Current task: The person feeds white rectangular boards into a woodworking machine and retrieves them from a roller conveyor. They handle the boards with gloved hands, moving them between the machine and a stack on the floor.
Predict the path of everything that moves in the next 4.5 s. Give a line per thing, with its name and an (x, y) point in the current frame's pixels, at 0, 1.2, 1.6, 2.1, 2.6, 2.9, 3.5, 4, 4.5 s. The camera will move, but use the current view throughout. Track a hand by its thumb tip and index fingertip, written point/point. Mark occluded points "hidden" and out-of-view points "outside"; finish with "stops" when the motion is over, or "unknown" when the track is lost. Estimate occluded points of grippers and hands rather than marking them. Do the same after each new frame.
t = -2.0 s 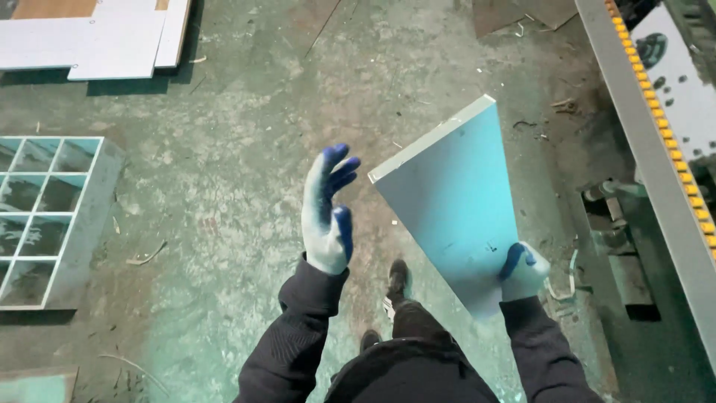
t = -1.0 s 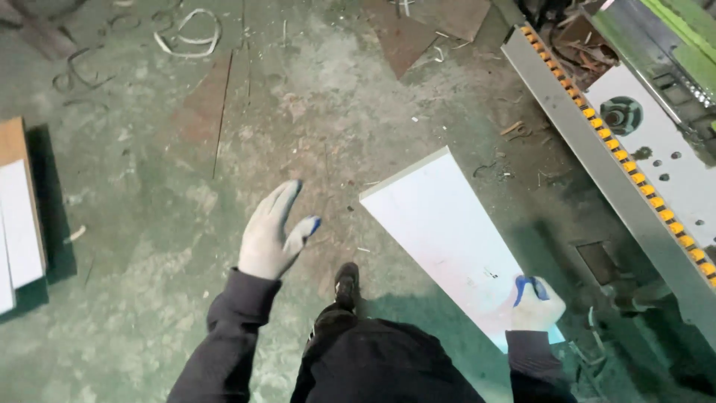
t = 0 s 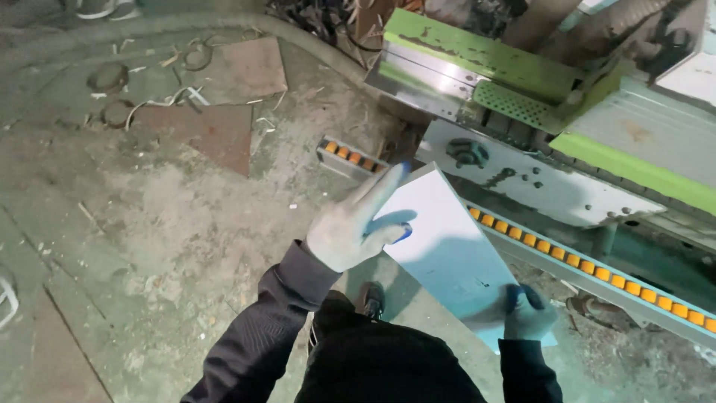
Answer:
white rectangular board: (461, 257) (419, 220) (425, 202) (438, 203) (473, 226) (499, 236) (563, 262) outside outside
left hand: (402, 232)/(397, 169) (422, 178)/(413, 187) (437, 156)/(427, 174) (439, 150)/(436, 163) (474, 167)/(469, 181) (504, 172)/(500, 184) (496, 252)/(506, 225) (558, 274)/(569, 243) outside/(710, 387)
right hand: (513, 285)/(511, 286) (456, 286)/(468, 316) (423, 284)/(414, 287) (444, 283)/(432, 283) (487, 310)/(466, 309) (519, 321)/(501, 321) (538, 366)/(516, 351) (595, 392)/outside outside

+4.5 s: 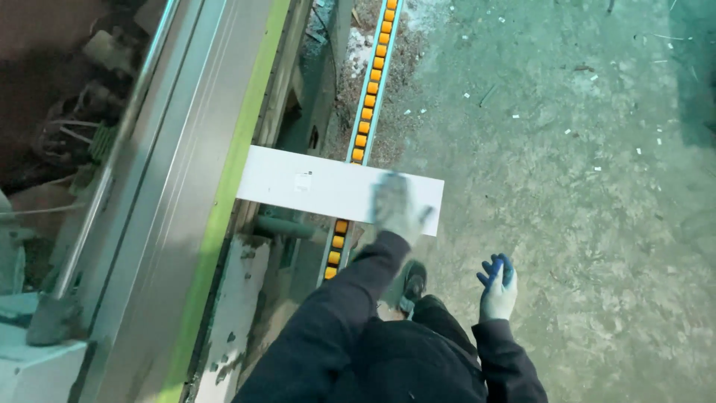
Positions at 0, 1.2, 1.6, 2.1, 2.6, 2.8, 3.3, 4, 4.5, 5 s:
left hand: (435, 203)/(402, 176) (440, 89)/(433, 106) (356, 109)/(340, 106) (391, 47)/(364, 42) (400, 8)/(373, 13) outside outside outside outside outside
right hand: (500, 261)/(503, 255) (571, 147)/(557, 150) (515, 70)/(512, 71) (486, 1)/(486, 7) outside outside outside outside outside outside

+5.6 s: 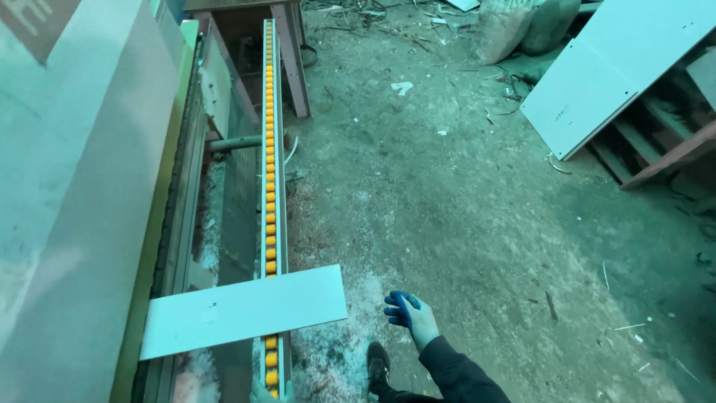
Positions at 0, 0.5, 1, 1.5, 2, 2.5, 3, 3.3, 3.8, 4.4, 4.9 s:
white rectangular board: (244, 310) (244, 310) (244, 310) (244, 310) (244, 310) (244, 310) (244, 310) (244, 310) (256, 61) (287, 40) (298, 42)
left hand: (292, 369)/(258, 370) (286, 321)/(260, 327) (287, 278)/(264, 286) (290, 229)/(272, 231) (289, 204)/(270, 206) (282, 162)/(269, 162) (283, 138)/(266, 145) (284, 116)/(267, 120) (283, 88)/(267, 93) (272, 73)/(258, 78) (261, 75)/(267, 99)
right hand: (398, 293)/(391, 293) (404, 246)/(397, 248) (382, 204)/(375, 208) (354, 149)/(351, 155) (361, 137)/(355, 143) (349, 89)/(345, 95) (334, 63)/(333, 72) (320, 47)/(320, 55) (278, 42)/(287, 50) (311, 13)/(321, 25) (309, 22)/(318, 21)

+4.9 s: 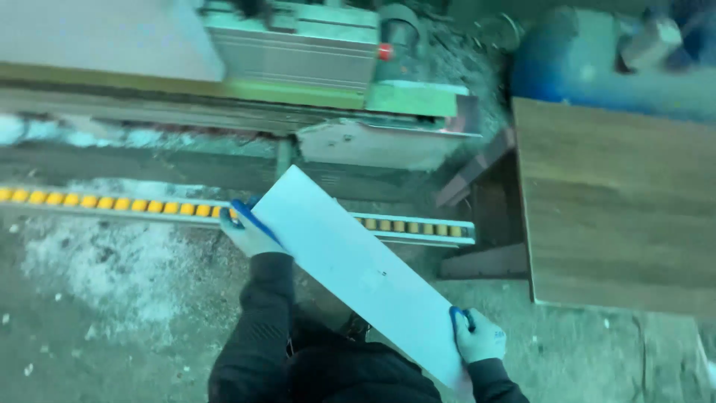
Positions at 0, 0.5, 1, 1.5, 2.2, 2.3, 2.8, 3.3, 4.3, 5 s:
white rectangular board: (367, 280) (116, 327) outside outside outside outside outside outside outside outside
left hand: (234, 203)/(220, 209) (161, 399)/(166, 385) outside outside outside outside outside outside outside outside
right hand: (456, 311)/(463, 331) (187, 292)/(223, 303) outside outside outside outside outside outside outside outside

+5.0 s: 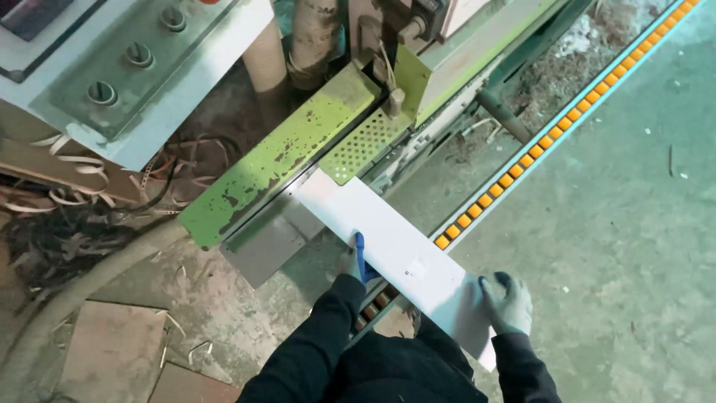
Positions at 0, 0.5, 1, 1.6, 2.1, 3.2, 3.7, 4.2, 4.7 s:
white rectangular board: (401, 264) (405, 264) (435, 239) (474, 204) (503, 165) (470, 124) stops
left hand: (360, 234)/(366, 245) (354, 228)/(366, 231) (375, 209)/(377, 209) (409, 169)/(412, 177) (473, 182)/(462, 168) (546, 135)/(530, 117) (575, 101)/(547, 86) (612, 64)/(584, 57) (621, 51)/(597, 45)
right hand: (483, 279)/(499, 276) (492, 319)/(470, 305) (518, 294)/(498, 301) (543, 245)/(532, 254) (584, 232)/(557, 237) (672, 142)/(654, 147) outside/(698, 104) outside outside

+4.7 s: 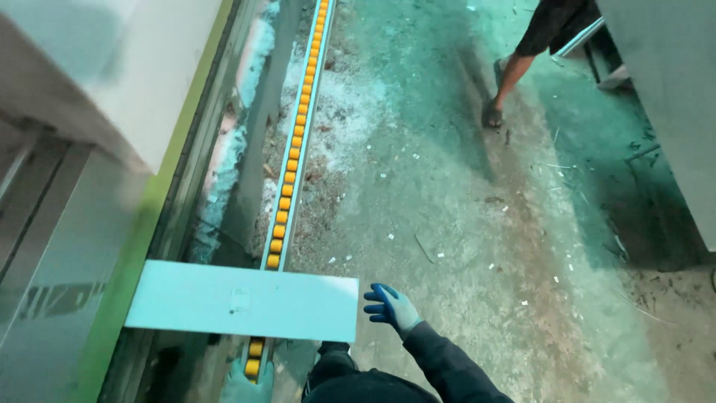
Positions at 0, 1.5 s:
left hand: (271, 359)/(246, 360) (298, 201)/(267, 194)
right hand: (378, 285)/(372, 283) (379, 128)/(371, 138)

